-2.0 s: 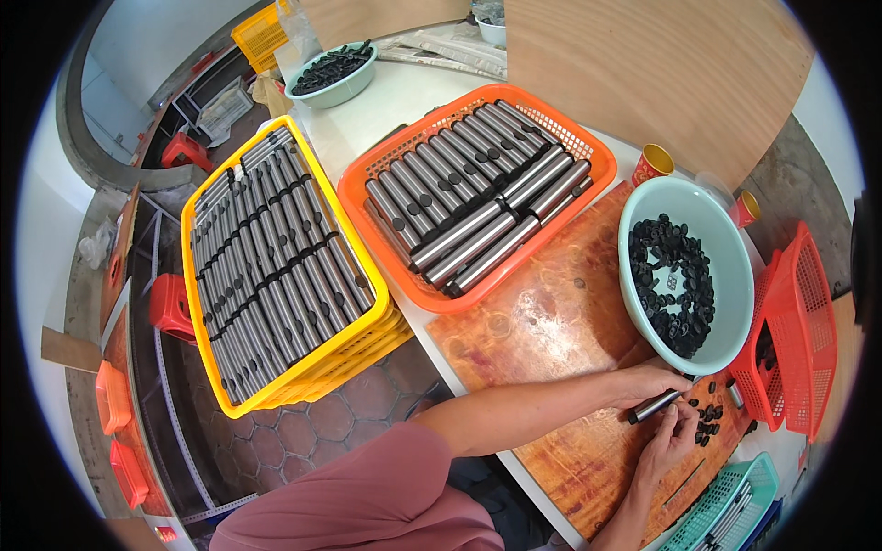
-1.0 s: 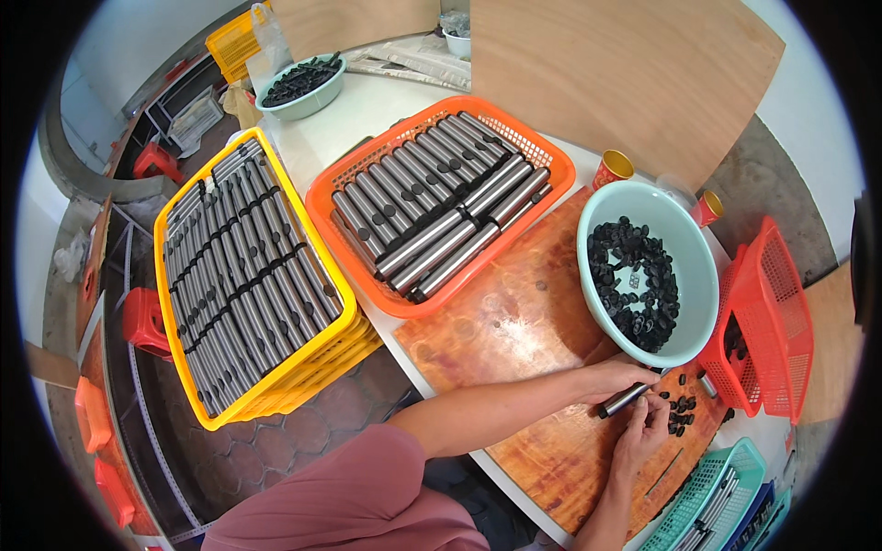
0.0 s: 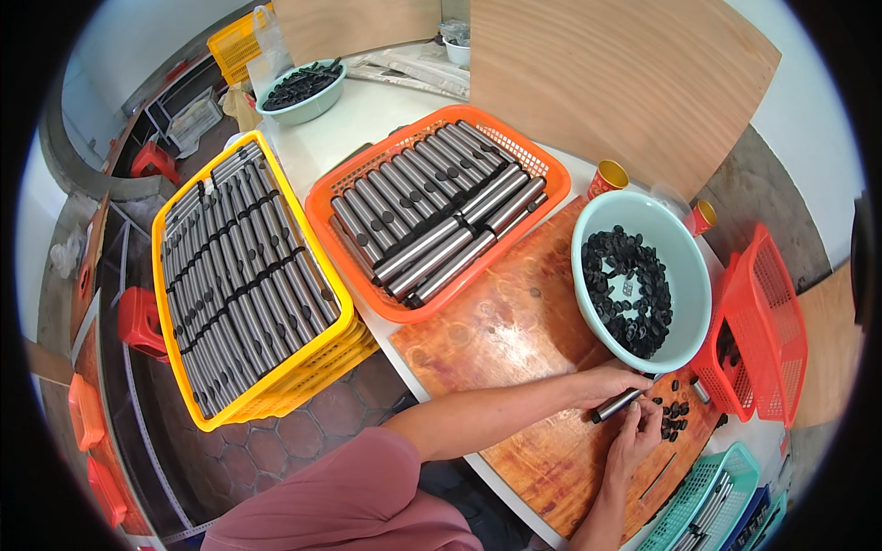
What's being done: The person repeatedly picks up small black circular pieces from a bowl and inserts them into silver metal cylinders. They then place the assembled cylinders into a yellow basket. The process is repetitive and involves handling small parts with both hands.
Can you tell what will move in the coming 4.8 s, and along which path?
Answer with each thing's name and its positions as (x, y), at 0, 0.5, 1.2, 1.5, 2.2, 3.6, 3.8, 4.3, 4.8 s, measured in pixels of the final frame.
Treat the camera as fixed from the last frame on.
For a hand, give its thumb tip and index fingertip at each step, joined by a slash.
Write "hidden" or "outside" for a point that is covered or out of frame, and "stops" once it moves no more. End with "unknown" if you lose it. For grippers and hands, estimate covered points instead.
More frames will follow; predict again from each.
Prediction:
left hand: (648, 385)/(650, 394) (651, 384)/(650, 392) (650, 385)/(651, 391) (651, 385)/(652, 390) (651, 373)/(650, 392) (643, 401)/(652, 381) (644, 401)/(653, 383) (644, 394)/(658, 378) (647, 394)/(662, 381)
right hand: (637, 403)/(635, 406) (640, 403)/(637, 405) (638, 405)/(638, 404) (638, 405)/(639, 404) (643, 404)/(640, 403) (699, 414)/(701, 406) (662, 400)/(666, 395) (650, 416)/(648, 404) (635, 425)/(641, 417)

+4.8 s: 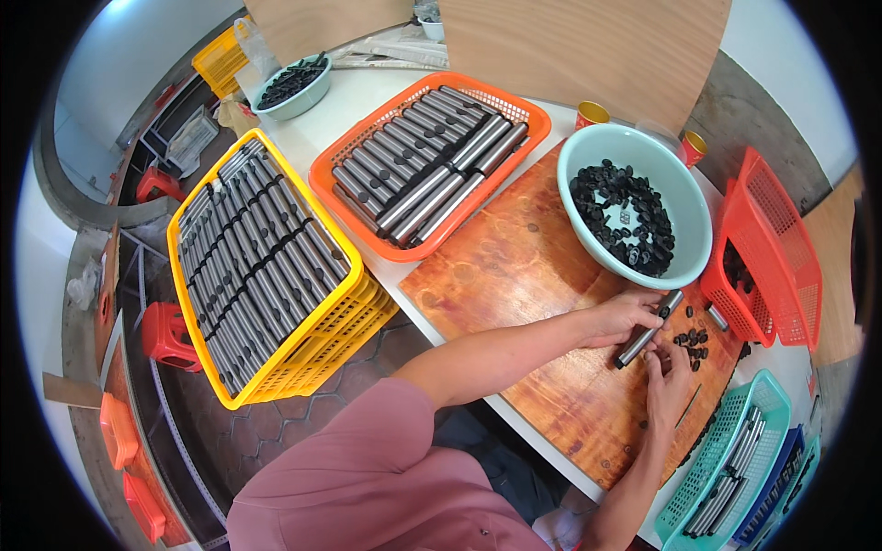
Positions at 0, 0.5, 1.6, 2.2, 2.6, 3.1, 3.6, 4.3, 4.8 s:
silver metal cylinder: (649, 328) (648, 333) (652, 339) (659, 340) (648, 334) (647, 352) (644, 352) (643, 368) (637, 374)
left hand: (660, 320)/(674, 307) (663, 321)/(670, 323) (664, 330)/(680, 321) (670, 332)/(686, 318) (659, 320)/(673, 318) (661, 336)/(671, 334) (658, 342)/(671, 333) (674, 350)/(669, 372) (671, 353)/(659, 376)
right hand: (654, 356)/(659, 348) (651, 367)/(658, 354) (657, 365)/(661, 354) (660, 371)/(666, 356) (650, 361)/(659, 348) (667, 357)/(681, 348) (660, 356)/(674, 347) (686, 350)/(694, 334) (680, 352)/(689, 337)

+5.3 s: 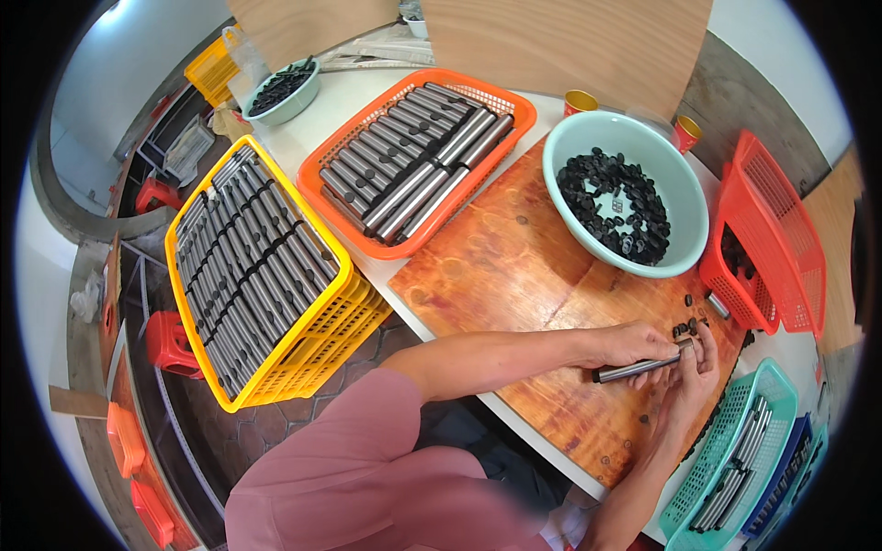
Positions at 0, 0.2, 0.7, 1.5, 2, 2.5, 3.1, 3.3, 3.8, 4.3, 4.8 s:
silver metal cylinder: (642, 366) (645, 362) (638, 357) (630, 344) (614, 345) (614, 352) (599, 347) (600, 352) (602, 352) (596, 357) (613, 349)
left hand: (677, 346)/(662, 370) (674, 349)/(655, 370) (663, 341)/(649, 366) (624, 354)/(636, 336) (600, 353)/(625, 338) (602, 360)/(622, 344) (603, 360)/(614, 343) (601, 363)/(611, 346) (605, 364)/(613, 346) (596, 367)/(600, 354) (632, 322)/(637, 335)
right hand: (685, 347)/(698, 326) (688, 345)/(702, 324) (673, 344)/(689, 321) (659, 344)/(656, 334) (630, 355)/(638, 330) (628, 362)/(636, 343) (632, 306)/(639, 307) (632, 311)/(639, 312) (632, 307)/(642, 308) (626, 318)/(634, 320) (682, 314)/(661, 315)

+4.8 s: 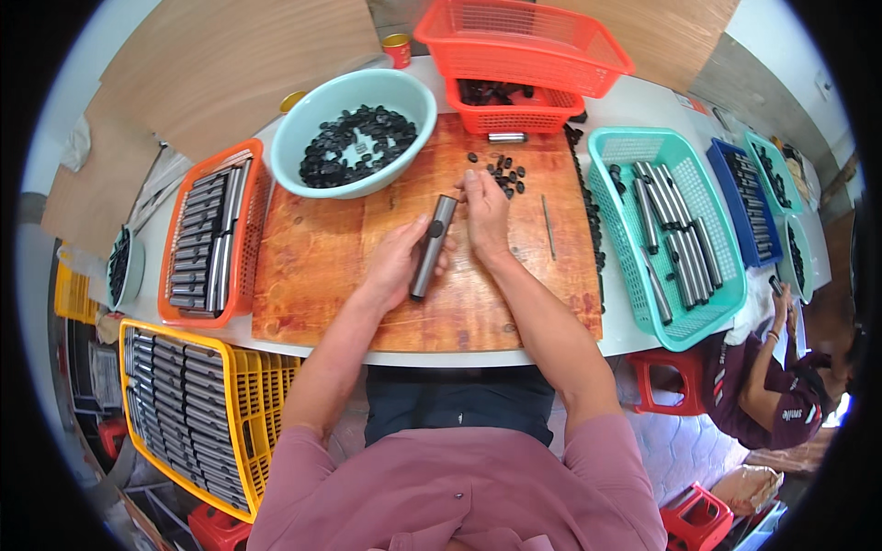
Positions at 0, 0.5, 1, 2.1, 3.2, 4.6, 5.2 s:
silver metal cylinder: (433, 247) (433, 246) (387, 248) (191, 183) (210, 175) stops
small black oval cap: (436, 229) (414, 224) (392, 219) hidden hidden hidden hidden
left hand: (423, 215)/(448, 220) (436, 214)/(455, 223) (400, 221)/(408, 218) (196, 191)/(200, 174) (204, 194)/(207, 167) (178, 192)/(167, 183) (261, 105)/(262, 95)
right hand: (471, 172)/(462, 188) (469, 174)/(461, 191) (467, 177)/(464, 196) (463, 187)/(467, 203) (458, 193)/(464, 208) (459, 195)/(468, 210) (443, 194)/(449, 186)

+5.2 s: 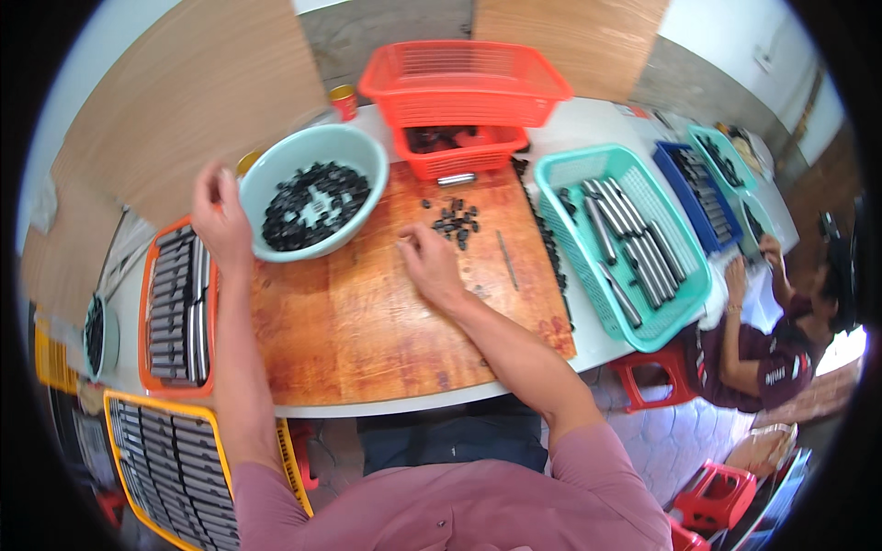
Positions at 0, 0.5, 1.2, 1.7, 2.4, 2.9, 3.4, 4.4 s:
silver metal cylinder: (620, 295) (624, 296) (628, 296) (572, 234) (414, 243) (412, 248) (414, 248) (431, 259)
small black oval cap: hidden hidden hidden hidden hidden (447, 241) (439, 261) (433, 239)
left hand: (222, 172)/(222, 161) (394, 231)/(390, 235) (395, 229)/(393, 232) (421, 243)/(431, 227) (400, 230)/(420, 231) (400, 231)/(416, 225) (401, 231)/(416, 230) (423, 242)/(437, 225)
right hand: (402, 244)/(407, 235) (588, 250)/(594, 240) (621, 297)/(628, 289) (567, 250)/(569, 236) (471, 213)/(474, 208) (451, 246)/(452, 236) (445, 253)/(444, 246) (442, 249)/(437, 231)

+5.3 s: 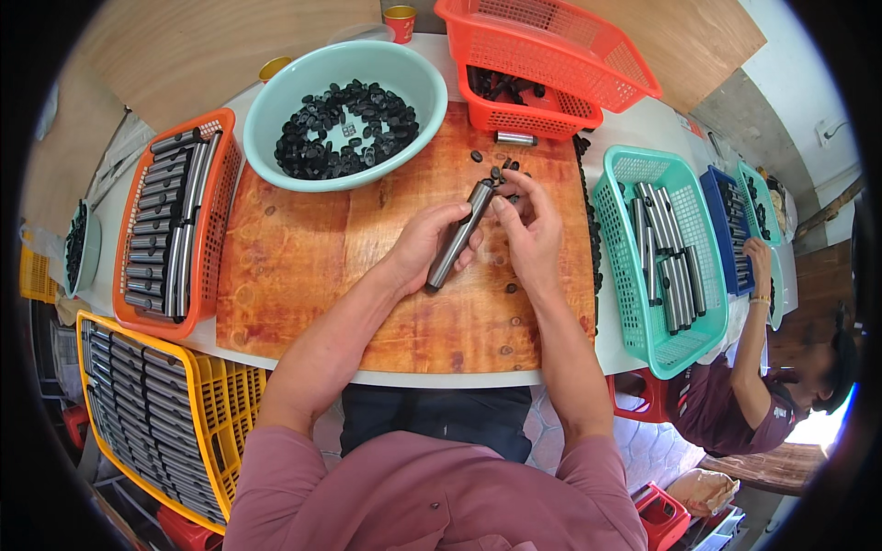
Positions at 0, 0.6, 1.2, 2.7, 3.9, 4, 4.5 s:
silver metal cylinder: (459, 237) (461, 246) (473, 226) (436, 240) (446, 253) (447, 252) (382, 257)
left hand: (463, 200)/(488, 215) (475, 212)/(487, 231) (479, 217)/(490, 225) (435, 255)/(434, 232) (447, 270)/(434, 256) (447, 265)/(434, 250) (386, 232)/(390, 221)
right hand: (494, 204)/(501, 178) (492, 204)/(495, 183) (504, 196)/(508, 170) (465, 244)/(457, 220) (450, 207)/(456, 207) (449, 200)/(456, 200) (470, 179)/(467, 193)

